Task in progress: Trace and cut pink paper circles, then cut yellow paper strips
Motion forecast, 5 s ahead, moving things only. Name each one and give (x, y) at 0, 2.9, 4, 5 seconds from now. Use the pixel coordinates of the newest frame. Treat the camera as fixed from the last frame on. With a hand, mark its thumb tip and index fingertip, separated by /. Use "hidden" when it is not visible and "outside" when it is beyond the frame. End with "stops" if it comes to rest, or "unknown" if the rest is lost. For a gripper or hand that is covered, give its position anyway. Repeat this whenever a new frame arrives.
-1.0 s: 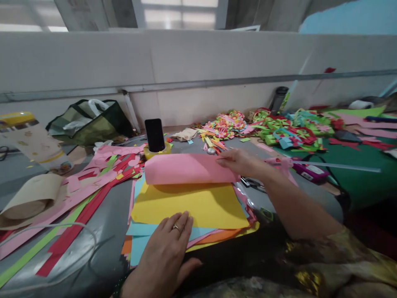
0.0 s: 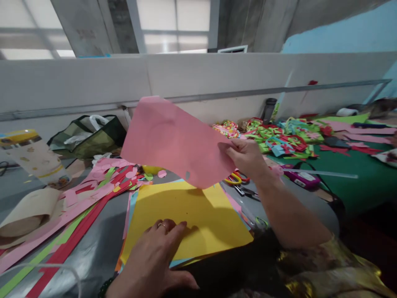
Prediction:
pink paper sheet: (177, 142) (179, 208) stops
right hand: (219, 144)/(226, 155) (228, 220)/(221, 224) (279, 179)/(276, 182) (268, 181)/(269, 185)

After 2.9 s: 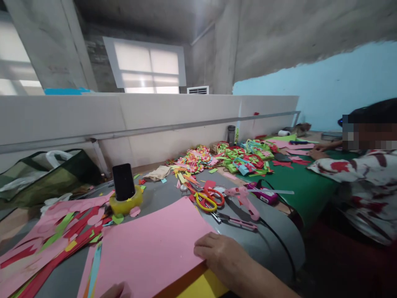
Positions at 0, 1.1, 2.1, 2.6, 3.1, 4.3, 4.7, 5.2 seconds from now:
pink paper sheet: (152, 252) (152, 256) (152, 256) (152, 256) (147, 253) (147, 268) (151, 253) (151, 253)
pink hot glue gun: (242, 198) (242, 193) (248, 188) stops
yellow-handled scissors: (203, 199) (203, 199) (203, 199) (198, 201) (188, 194) stops
red-handled scissors: (213, 195) (213, 195) (213, 195) (202, 194) (189, 195) stops
right hand: (205, 255)/(198, 263) (244, 198)/(243, 201) (235, 202)/(237, 206) (203, 205)/(204, 198) (178, 242)/(174, 224) (210, 249)/(205, 244) (218, 201)/(217, 181) (218, 191)/(213, 177)

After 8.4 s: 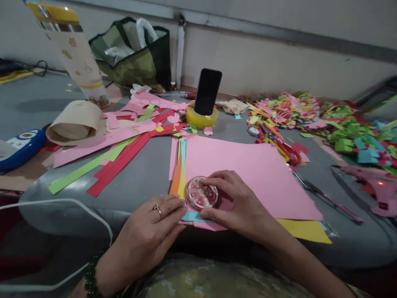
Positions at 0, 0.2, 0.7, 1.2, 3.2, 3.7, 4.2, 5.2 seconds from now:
yellow-handled scissors: (278, 151) (278, 151) (278, 151) (278, 151) (286, 152) (295, 153) stops
red-handled scissors: (290, 152) (290, 152) (290, 152) (290, 152) (300, 152) (304, 152) (309, 152) (309, 152)
red marker pen: hidden hidden hidden hidden hidden (277, 134) (293, 131) (376, 167)
right hand: (203, 212)/(199, 181) (209, 208)/(198, 182) (210, 208)/(201, 182) (209, 208)/(200, 183) (292, 165)/(290, 159) (282, 143)/(279, 141) (307, 126)/(295, 134) (363, 150)/(342, 157)

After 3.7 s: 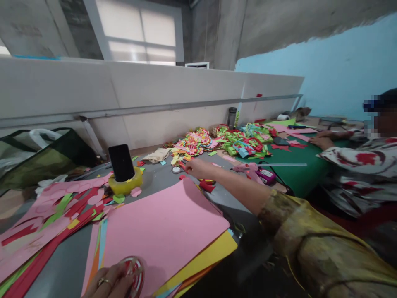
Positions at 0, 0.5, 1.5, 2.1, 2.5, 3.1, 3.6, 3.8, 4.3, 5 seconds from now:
round red-and-white patterned lid: hidden (126, 280) (121, 277) (120, 275) (119, 276) (118, 286) (114, 286) (114, 279) (112, 287) (111, 289)
red marker pen: (184, 166) (184, 164) (172, 200) (103, 243) (124, 228) (153, 290) outside outside outside (133, 248)
right hand: (189, 171)/(189, 170) (187, 159)/(188, 165) (162, 195)/(164, 198) (83, 261)/(102, 260) (108, 239)/(121, 240) outside outside outside outside outside/(121, 255)

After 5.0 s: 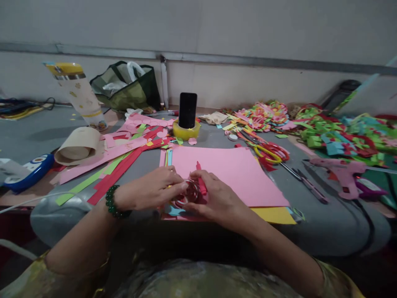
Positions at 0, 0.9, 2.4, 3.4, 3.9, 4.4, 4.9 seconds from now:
round red-and-white patterned lid: (185, 194) (215, 176) (217, 194) (214, 195) (219, 192) (213, 194) (214, 194)
red marker pen: (201, 179) (234, 167) (230, 182) (226, 180) (228, 179) (232, 161) (205, 169)
left hand: (190, 185)/(184, 201) (171, 223)/(182, 215) (175, 220)/(185, 212) (173, 213)/(185, 200) (214, 209)/(218, 208) (218, 221)/(217, 215) (215, 221)/(216, 205)
right hand: (185, 204)/(190, 179) (215, 183)/(221, 167) (220, 206)/(215, 183) (216, 208)/(214, 184) (218, 209)/(217, 184) (226, 156)/(223, 163) (199, 171)/(205, 181)

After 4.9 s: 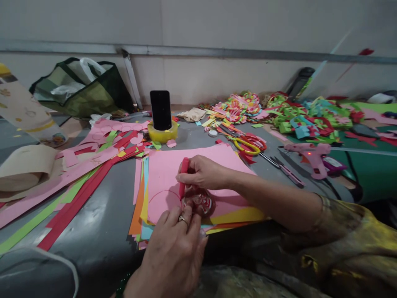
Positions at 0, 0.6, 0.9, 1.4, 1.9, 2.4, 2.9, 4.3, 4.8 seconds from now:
round red-and-white patterned lid: (197, 202) (197, 203) (199, 205) (200, 205) (200, 205) (201, 205) (219, 186) (230, 196) (228, 196)
red marker pen: (184, 176) (225, 182) (237, 229) (201, 245) (231, 221) (209, 189) (234, 173) (242, 184) (241, 184)
left hand: (201, 234)/(201, 214) (201, 230)/(205, 214) (206, 215)/(198, 227) (203, 195)/(189, 211) (202, 197)/(186, 212) (202, 209)/(195, 223) (181, 229)/(185, 236) (172, 235)/(181, 224) (172, 236)/(180, 225)
right hand: (178, 180)/(185, 189) (218, 183)/(217, 188) (228, 227)/(222, 225) (195, 238)/(187, 229) (219, 222)/(215, 222) (200, 223)/(198, 184) (219, 200)/(221, 169) (235, 209)/(228, 182) (234, 209)/(227, 182)

